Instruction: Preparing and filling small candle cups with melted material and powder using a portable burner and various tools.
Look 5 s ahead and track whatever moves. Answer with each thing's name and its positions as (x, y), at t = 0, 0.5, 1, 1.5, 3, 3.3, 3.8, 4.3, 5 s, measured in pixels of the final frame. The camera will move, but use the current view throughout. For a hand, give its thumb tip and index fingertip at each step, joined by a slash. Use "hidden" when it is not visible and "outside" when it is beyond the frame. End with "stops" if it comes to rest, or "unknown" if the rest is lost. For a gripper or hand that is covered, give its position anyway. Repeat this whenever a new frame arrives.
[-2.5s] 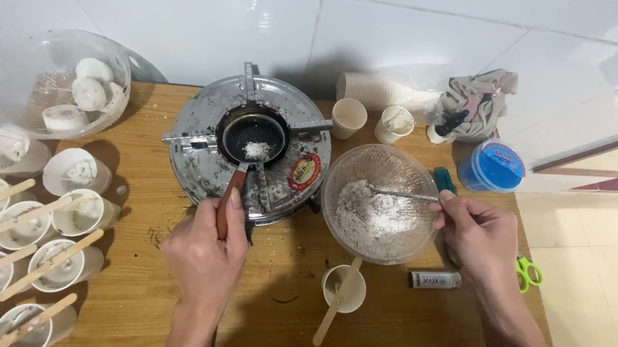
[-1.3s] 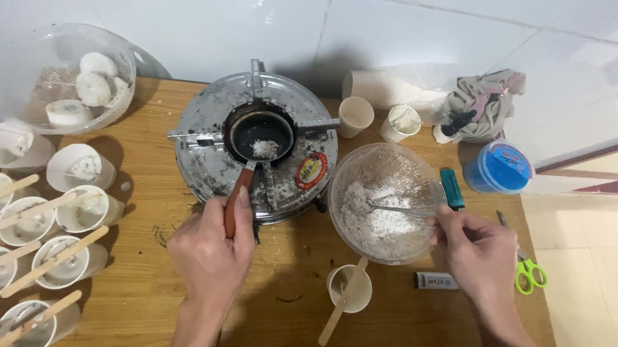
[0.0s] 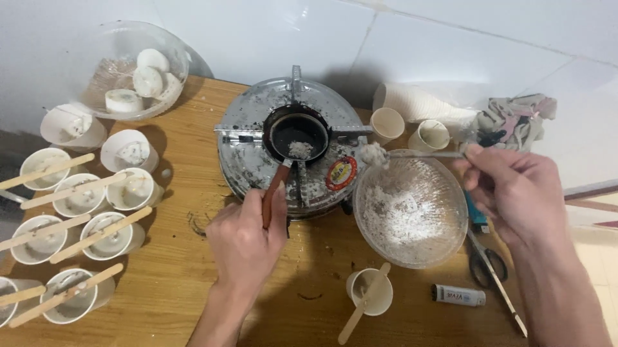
long metal spoon: (413, 155) (333, 126) (328, 137) (326, 147) (336, 133) (333, 145) (344, 145) (336, 144) (336, 144)
clear plastic bowl of white powder: (410, 209) (410, 209) (410, 209) (410, 209) (410, 209) (410, 209) (410, 209) (411, 209) (439, 205)
left hand: (282, 190)/(268, 218) (279, 191)/(269, 222) (279, 188)/(264, 218) (277, 187)/(266, 216) (280, 193)/(272, 211) (281, 192)/(273, 212) (282, 191)/(271, 211) (275, 190)/(264, 204) (276, 189)/(266, 206)
right hand: (462, 144)/(462, 171) (368, 110)/(365, 135) (346, 149)/(345, 155) (339, 164)/(340, 165) (361, 118)/(358, 148) (348, 155)/(356, 158) (380, 146)/(381, 167) (471, 217)/(468, 243) (449, 279)/(477, 259)

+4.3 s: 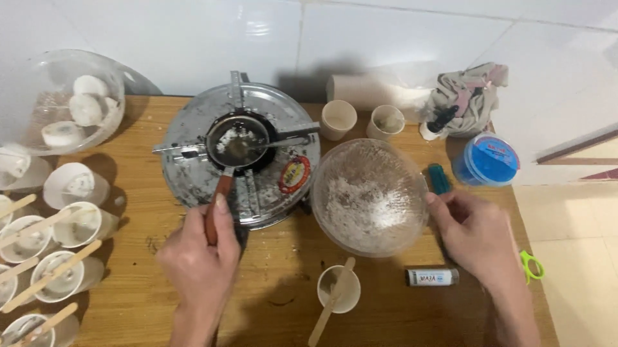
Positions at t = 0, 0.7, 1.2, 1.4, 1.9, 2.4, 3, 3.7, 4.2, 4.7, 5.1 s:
clear plastic bowl of white powder: (370, 198) (393, 191) stops
white paper cup: (339, 289) (339, 289) (339, 289) (339, 289) (339, 289) (339, 289) (339, 289) (328, 280) (325, 274) stops
wooden popsicle stick: (332, 302) (332, 302) (326, 301) (322, 297) (327, 295) (330, 286) (341, 295) (320, 278) (319, 270) stops
right hand: (426, 197)/(429, 223) (406, 265)/(430, 241) (351, 296)/(338, 281) (342, 307)/(324, 279) (344, 309)/(335, 273) (359, 284)/(346, 263) (365, 322)/(379, 273) (314, 301)/(328, 273) (355, 280)/(351, 270) (357, 251)/(350, 268) (359, 251)/(354, 264)

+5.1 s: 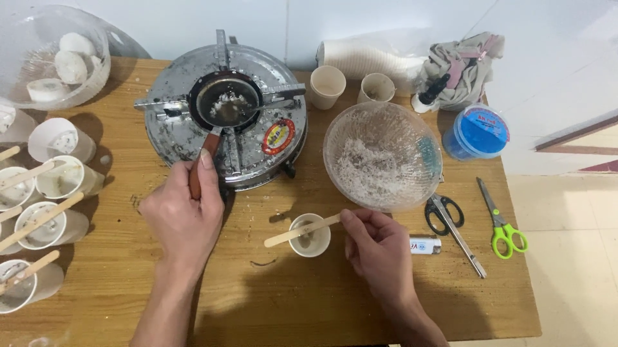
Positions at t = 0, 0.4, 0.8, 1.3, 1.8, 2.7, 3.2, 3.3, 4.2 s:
small metal pan with wooden handle: (227, 103) (228, 103) (227, 103) (228, 104) (229, 103) (227, 102) (220, 95) (221, 96) (214, 100)
long metal spoon: (267, 105) (267, 105) (267, 105) (267, 105) (267, 105) (267, 105) (267, 105) (267, 105) (244, 92)
right hand: (344, 213)/(339, 225) (350, 217)/(347, 232) (349, 219)/(343, 232) (346, 217)/(343, 231) (348, 219)/(344, 229) (351, 220)/(347, 237) (377, 220)/(382, 234) (355, 170)/(384, 188) (241, 93)/(246, 90)

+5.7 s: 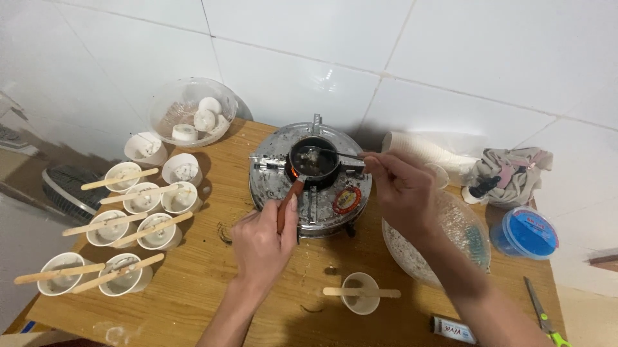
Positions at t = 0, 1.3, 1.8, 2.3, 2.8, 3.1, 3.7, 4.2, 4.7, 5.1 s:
long metal spoon: (343, 154) (362, 153) (368, 163) (355, 159) (450, 202) (486, 256) (471, 251) (464, 258) (434, 251) (453, 244)
left hand: (293, 203)/(286, 216) (297, 205)/(290, 218) (296, 205)/(289, 220) (287, 199)/(281, 215) (289, 205)/(278, 223) stops
right hand: (368, 152)/(360, 162) (399, 149)/(389, 171) (401, 166)/(396, 185) (398, 158)/(389, 177) (509, 216)/(498, 244) (537, 273)/(523, 298) (507, 273)/(503, 276) (503, 277)/(496, 289) (467, 262)/(463, 285) (501, 255)/(492, 283)

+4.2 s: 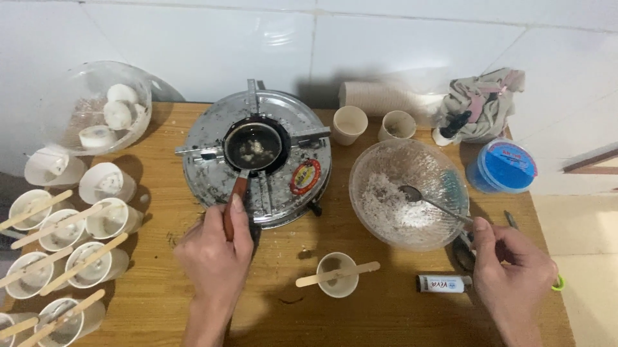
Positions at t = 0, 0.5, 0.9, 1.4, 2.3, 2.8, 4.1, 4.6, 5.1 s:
small metal pan with wooden handle: (252, 147) (252, 147) (251, 148) (250, 147) (249, 147) (249, 147) (242, 147) stops
long metal spoon: (440, 207) (409, 209) (427, 197) (450, 220) (392, 189) (403, 178) (377, 152) (292, 128) (254, 154)
clear plastic bowl of white powder: (408, 195) (408, 195) (408, 195) (408, 195) (376, 194) stops
right hand: (481, 224)/(475, 237) (441, 221)/(439, 245) (476, 205)/(470, 237) (488, 213)/(487, 249) (420, 170)/(415, 196) (439, 164)/(432, 183) (415, 128)/(417, 156) (321, 101)/(323, 126) (276, 164)/(281, 166)

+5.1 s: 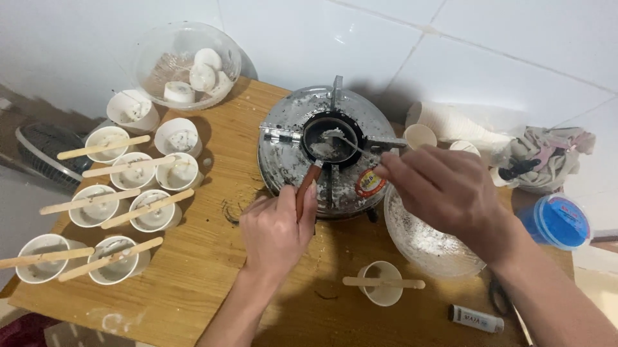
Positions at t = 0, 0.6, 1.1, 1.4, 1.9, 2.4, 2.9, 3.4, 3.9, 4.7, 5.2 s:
long metal spoon: (355, 147) (434, 147) (496, 227) (469, 208) (494, 222) (482, 220) (475, 239) (475, 239) (475, 239) (460, 231) (492, 235)
white paper cup: (381, 283) (381, 283) (381, 283) (381, 283) (381, 283) (381, 283) (381, 283) (376, 309) (366, 327) stops
wooden popsicle stick: (383, 282) (383, 282) (383, 282) (383, 282) (383, 282) (383, 282) (383, 282) (375, 307) (366, 326) stops
right hand: (381, 163)/(380, 166) (497, 152)/(488, 196) (535, 221)/(516, 246) (511, 201)/(513, 242) (541, 226)/(534, 263) (521, 226)/(517, 242) (379, 321)/(393, 255) (367, 340)/(376, 282) outside/(382, 286) (465, 244)/(484, 241) (514, 248)/(518, 252)

